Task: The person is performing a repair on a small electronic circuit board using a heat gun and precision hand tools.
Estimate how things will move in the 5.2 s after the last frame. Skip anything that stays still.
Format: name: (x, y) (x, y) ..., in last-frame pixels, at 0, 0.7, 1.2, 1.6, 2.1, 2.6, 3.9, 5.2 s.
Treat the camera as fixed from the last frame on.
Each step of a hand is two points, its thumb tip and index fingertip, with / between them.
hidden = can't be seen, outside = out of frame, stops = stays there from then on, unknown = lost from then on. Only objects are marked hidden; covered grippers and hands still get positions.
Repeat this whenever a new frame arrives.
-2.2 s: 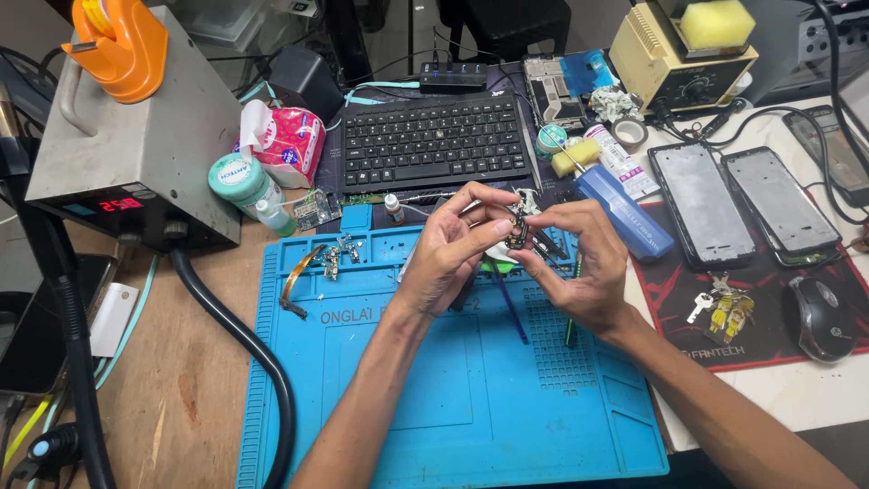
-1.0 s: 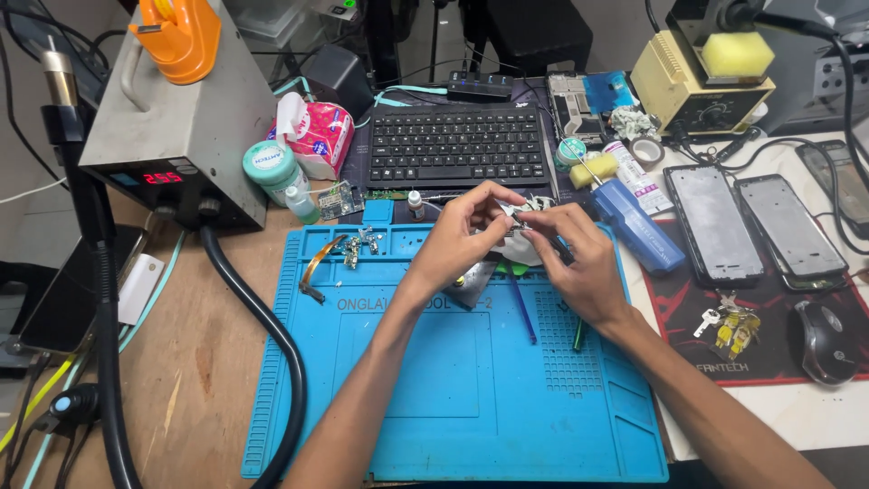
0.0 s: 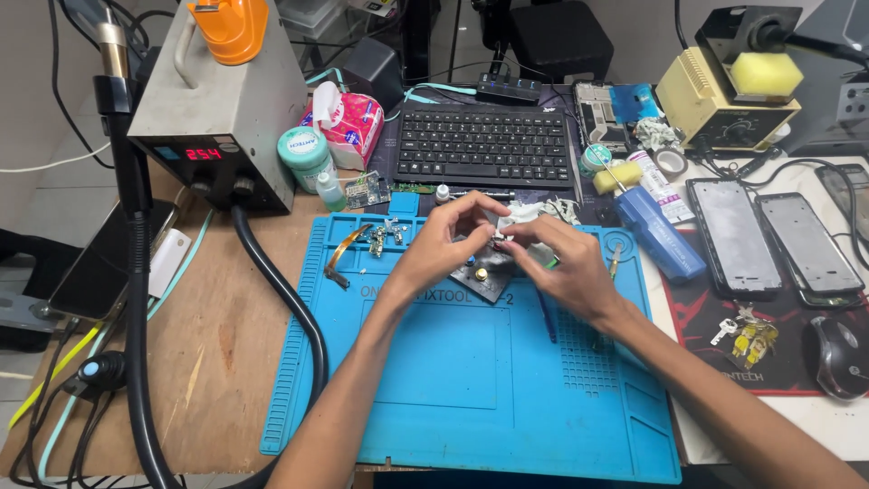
small circuit board: (497, 232) (486, 247) stops
left hand: (492, 232)/(511, 213) (478, 224)/(484, 218) (474, 229)/(483, 225) (471, 238)/(485, 229) (469, 239)/(485, 228) (475, 252)/(488, 233) (480, 257)/(488, 244) (481, 256)/(489, 240)

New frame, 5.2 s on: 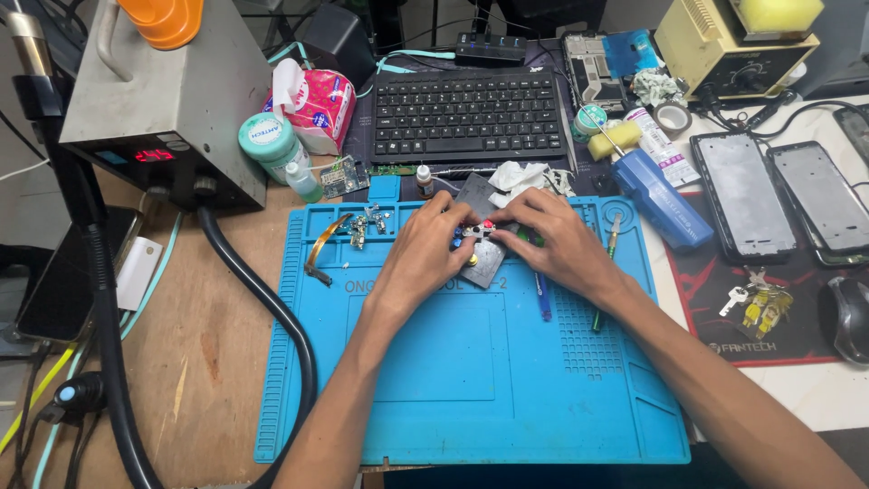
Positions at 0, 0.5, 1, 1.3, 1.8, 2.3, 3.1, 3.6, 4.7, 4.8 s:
gold magnetic holder pin: (472, 259) (472, 259) (472, 259) (472, 259) (472, 259) (472, 259) (472, 259) (472, 259) (486, 236) (487, 236)
right hand: (493, 234)/(491, 220) (493, 236)/(492, 221) (492, 234)/(489, 223) (491, 232)/(489, 221) (492, 232)/(491, 224) (494, 233)/(493, 225) (492, 235)/(492, 226) (476, 258)/(481, 209) (481, 248)/(484, 222) (483, 248)/(485, 222)

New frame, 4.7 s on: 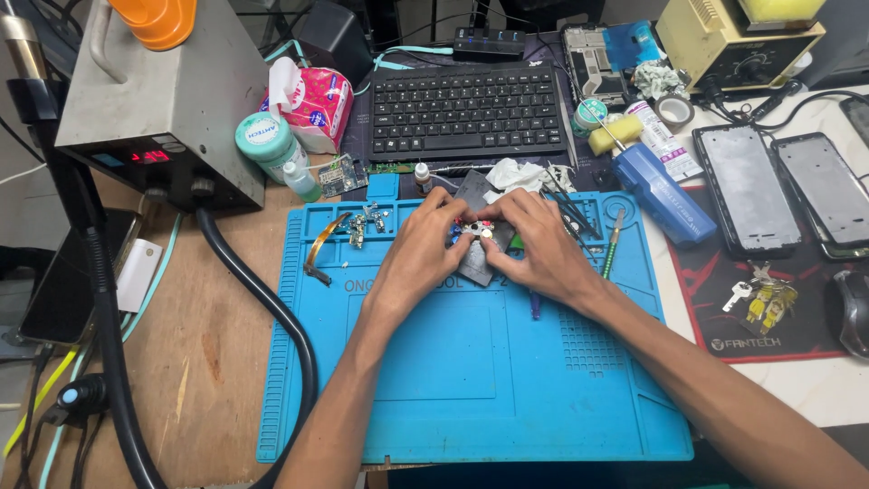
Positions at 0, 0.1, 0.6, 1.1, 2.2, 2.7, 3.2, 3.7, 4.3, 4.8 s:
right hand: (481, 246)/(483, 220) (482, 246)/(484, 220) (484, 245)/(486, 222) (485, 246)/(489, 231) (503, 236)/(503, 223) (498, 236)/(501, 224) (487, 234)/(490, 220) (489, 235)/(490, 221) (500, 236)/(500, 223) (501, 232)/(500, 225)

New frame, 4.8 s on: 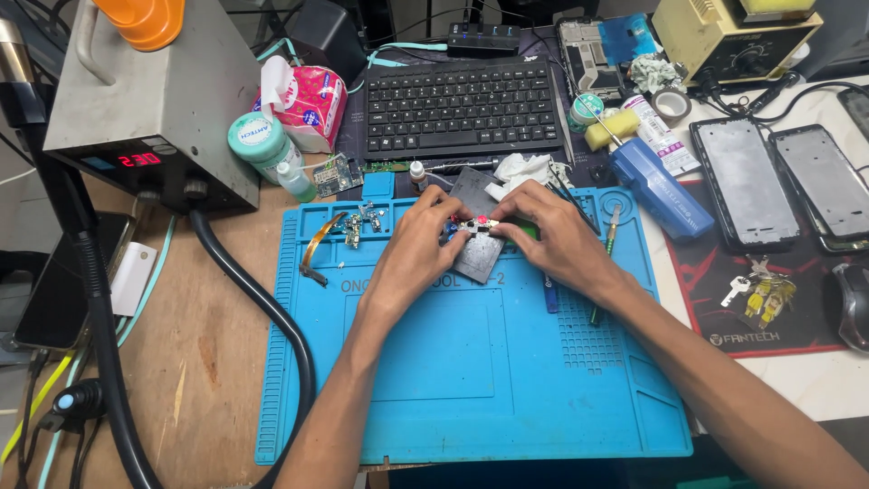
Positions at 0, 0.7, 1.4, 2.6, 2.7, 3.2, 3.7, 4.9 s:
left hand: (464, 235)/(469, 221) (464, 235)/(469, 220) (445, 225)/(455, 204) (448, 230)/(464, 215) (446, 230)/(464, 214) (469, 233)/(466, 216) (454, 243)/(463, 214) (461, 244)/(465, 214)

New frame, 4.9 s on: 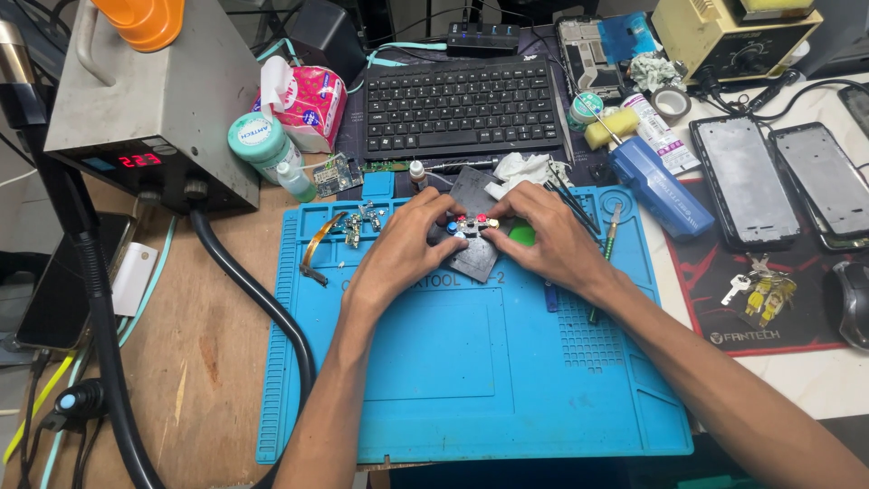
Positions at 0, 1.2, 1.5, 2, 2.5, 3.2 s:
crumpled white tissue: (521, 168) (521, 168) (521, 168) (518, 169) (516, 188) (521, 170)
left hand: (461, 243)/(465, 213) (462, 243)/(465, 212) (466, 246)/(469, 210) (473, 219)/(462, 198) (401, 165)/(411, 198) (435, 192)/(436, 185)
right hand: (488, 233)/(490, 218) (491, 230)/(491, 218) (492, 230)/(490, 212) (514, 198)/(503, 189) (532, 178)/(523, 166) (500, 210)/(492, 197)

